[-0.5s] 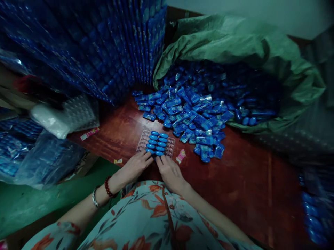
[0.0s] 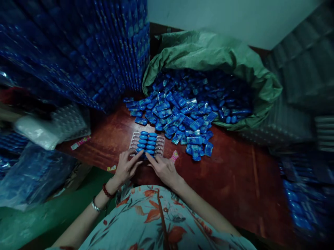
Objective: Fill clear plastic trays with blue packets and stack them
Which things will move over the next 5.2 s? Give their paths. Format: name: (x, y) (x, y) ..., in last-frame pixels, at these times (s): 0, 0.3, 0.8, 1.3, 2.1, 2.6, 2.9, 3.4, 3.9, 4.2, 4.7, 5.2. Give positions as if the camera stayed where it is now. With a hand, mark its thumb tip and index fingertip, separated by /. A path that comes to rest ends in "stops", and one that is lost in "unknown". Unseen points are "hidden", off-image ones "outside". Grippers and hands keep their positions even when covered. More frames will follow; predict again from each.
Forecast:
clear plastic tray: (147, 145) (152, 146) (157, 153) (158, 153) (157, 152) (147, 160) (147, 160) (147, 160) (144, 163) (146, 163) (148, 160) (148, 158)
blue packet: (140, 151) (140, 158) (139, 171) stops
blue packet: (150, 153) (149, 172) stops
blue packet: (141, 122) (141, 122) (141, 122) (141, 126) (141, 133) (125, 153) (125, 144) (136, 146) (133, 149) (134, 150) (134, 147) (135, 145)
blue packet: hidden (176, 140) (180, 136) (183, 140) (176, 148) (174, 141) (166, 151) (161, 150) (162, 149) (163, 149) (161, 145) (162, 145)
left hand: (140, 159)/(144, 149) (156, 148)/(155, 134) (159, 128)/(160, 122) (156, 126)/(161, 119) (146, 141)/(147, 136) (130, 152)/(128, 148) (123, 151)/(125, 139) (129, 150)/(133, 146) (132, 150)/(134, 152) (127, 150)/(134, 151) (136, 150)/(139, 151) (153, 134)/(153, 128)
right hand: (152, 162)/(147, 154) (176, 138)/(181, 129) (176, 137)/(180, 130) (179, 140)/(180, 134) (175, 149)/(173, 148) (170, 143)/(170, 141) (169, 154)/(166, 148) (164, 151)/(159, 146) (163, 150)/(159, 146) (165, 150)/(162, 146) (164, 148)/(158, 143) (172, 137)/(164, 132)

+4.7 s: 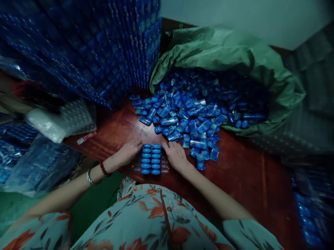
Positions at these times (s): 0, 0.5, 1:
blue packet: (159, 129) (157, 128) (149, 125)
blue packet: (174, 137) (171, 136) (183, 139)
left hand: (139, 149)/(142, 150) (157, 134)/(158, 128) (148, 125)/(148, 125)
right hand: (169, 149)/(162, 144) (177, 138)/(169, 132) (182, 141)/(182, 135)

